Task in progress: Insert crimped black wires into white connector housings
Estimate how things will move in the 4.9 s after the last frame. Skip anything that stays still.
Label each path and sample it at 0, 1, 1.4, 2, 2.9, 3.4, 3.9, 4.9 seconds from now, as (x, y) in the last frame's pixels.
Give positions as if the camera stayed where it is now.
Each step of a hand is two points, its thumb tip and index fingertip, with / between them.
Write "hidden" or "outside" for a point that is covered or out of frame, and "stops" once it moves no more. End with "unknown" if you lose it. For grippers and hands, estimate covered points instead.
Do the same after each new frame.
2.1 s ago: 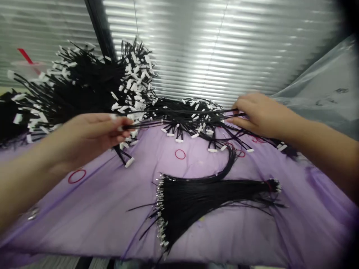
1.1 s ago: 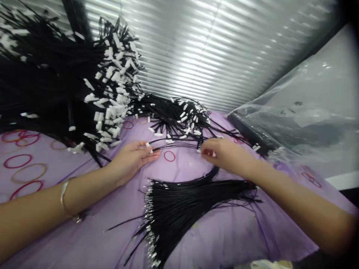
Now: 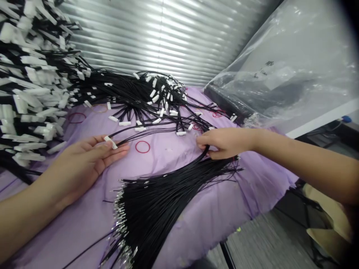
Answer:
white connector housing with black wires: (135, 132) (132, 136) (128, 137) (119, 139) (137, 136) (125, 137) (119, 152) (123, 159)
small bunch of crimped black wires: (194, 161) (190, 151) (187, 109) (181, 124) (176, 150) (195, 147) stops
right hand: (211, 153)/(204, 153) (193, 151)/(207, 160) (196, 116)/(211, 122) (203, 132)/(217, 129) (181, 150)/(174, 149) (143, 161)/(143, 162) (138, 165)/(139, 168) (142, 154)/(138, 156)

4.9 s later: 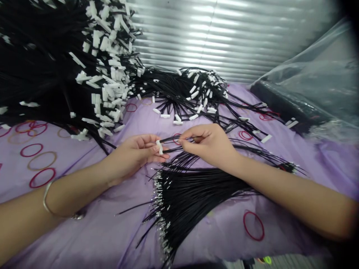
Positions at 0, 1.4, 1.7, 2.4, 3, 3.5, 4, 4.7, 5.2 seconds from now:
single crimped black wire: hidden (176, 154) (181, 144) (181, 145) (180, 146) (180, 147) (177, 149) (176, 142) hidden
left hand: (166, 148)/(164, 146) (162, 142)/(162, 141) (165, 145)/(165, 143) (168, 149)/(169, 149) (168, 150)/(169, 149) (168, 151)/(169, 150) (171, 154)/(170, 152) (164, 146)/(162, 140) (161, 143)/(159, 138)
right hand: (182, 143)/(178, 145) (175, 155)/(174, 157) (177, 146)/(177, 149) (175, 146)/(172, 150) (173, 148)/(171, 152) (173, 149)/(171, 154) (169, 150)/(171, 156) (180, 145)/(178, 145) (182, 152)/(182, 154)

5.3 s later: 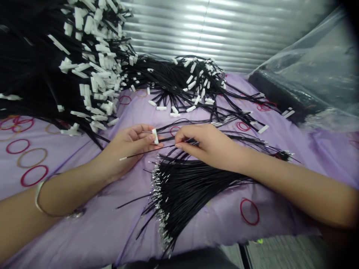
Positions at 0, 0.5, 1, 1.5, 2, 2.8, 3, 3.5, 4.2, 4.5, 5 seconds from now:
single crimped black wire: (175, 145) (199, 119) (198, 121) (169, 138) (169, 138) (174, 138) (174, 138) (177, 135) hidden hidden hidden
left hand: (159, 137)/(157, 131) (158, 137)/(156, 131) (157, 137)/(156, 131) (164, 140)/(160, 134) (162, 141)/(160, 136) (162, 142)/(165, 138) (161, 141)/(164, 138) (157, 136)/(158, 131) (158, 137)/(160, 133) (158, 139)/(160, 134) (162, 140)/(162, 136)
right hand: (179, 145)/(179, 147) (196, 122)/(198, 126) (194, 122)/(198, 126) (171, 140)/(171, 140) (178, 141)/(171, 139) (172, 139)/(173, 140) (172, 140)/(173, 141) (179, 139)/(179, 138) (178, 135)/(180, 138) (179, 135)/(181, 139) (173, 141)/(174, 146)

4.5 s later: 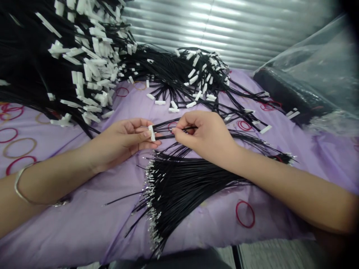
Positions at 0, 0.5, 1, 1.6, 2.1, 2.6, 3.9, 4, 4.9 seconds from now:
white connector housing with black wires: (160, 132) (159, 135) (158, 137) (160, 131) (162, 127) (160, 132) (157, 136) (157, 136) (163, 121)
single crimped black wire: (184, 129) (179, 134) (174, 137) (170, 133) hidden hidden hidden hidden hidden
single crimped black wire: hidden hidden hidden hidden (172, 146) (180, 132) (168, 138) (169, 137) hidden
left hand: (154, 134)/(156, 129) (158, 136)/(158, 132) (160, 139)/(159, 133) (156, 133)/(156, 128) (153, 131)/(153, 126) (155, 134)/(156, 128) (160, 137)/(159, 133) (160, 136)/(159, 133) (151, 128)/(151, 124)
right hand: (176, 131)/(178, 135) (169, 137)/(170, 142) (165, 139)/(165, 144) (170, 136)/(170, 134) (173, 142)/(171, 145) (172, 135)/(173, 140) (163, 137)/(163, 142) (163, 137)/(163, 141) (178, 131)/(177, 129)

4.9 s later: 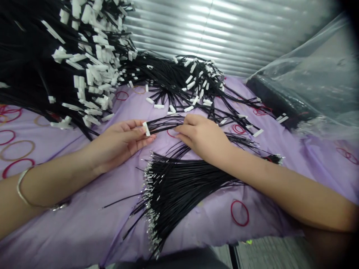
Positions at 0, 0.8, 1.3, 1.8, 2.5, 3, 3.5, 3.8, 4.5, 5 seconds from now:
white connector housing with black wires: (163, 124) (164, 124) (164, 123) (164, 123) (165, 124) (165, 124) (165, 130) (170, 136) (163, 125) (161, 126)
left hand: (150, 131)/(151, 127) (150, 130)/(150, 127) (148, 131)/(150, 127) (148, 131)/(150, 126) (152, 130)/(150, 125) (151, 132)/(151, 127) (149, 139)/(151, 132) (150, 150)/(158, 141) (146, 127)/(149, 124) (147, 127)/(149, 125)
right hand: (177, 134)/(175, 132) (176, 132)/(178, 133) (179, 128)/(181, 131) (179, 127)/(181, 129) (178, 128)/(180, 129) (178, 128)/(180, 131) (179, 130)/(180, 132) (176, 135)/(179, 138) (175, 135)/(168, 128) (176, 137)/(163, 132)

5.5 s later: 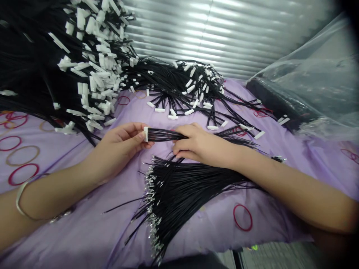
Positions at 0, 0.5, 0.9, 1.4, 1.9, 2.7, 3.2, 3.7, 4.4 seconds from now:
white connector housing with black wires: (163, 134) (163, 135) (160, 139) (160, 141) (170, 125) (162, 145) stops
single crimped black wire: hidden (166, 161) (176, 144) (173, 145) hidden hidden hidden hidden hidden
single crimped black wire: hidden hidden hidden hidden (169, 159) (171, 161) (184, 142) stops
left hand: (151, 134)/(152, 132) (152, 136)/(153, 132) (154, 140)/(154, 137) (157, 142)/(156, 139) (148, 134)/(149, 117) (158, 145)/(159, 145) stops
right hand: (176, 155)/(175, 155) (168, 160)/(168, 160) (169, 145)/(169, 149) (166, 145)/(166, 149) (175, 168)/(173, 166) (169, 165)/(168, 168) (181, 146)/(184, 148) (180, 144)/(183, 149) (179, 145)/(184, 152)

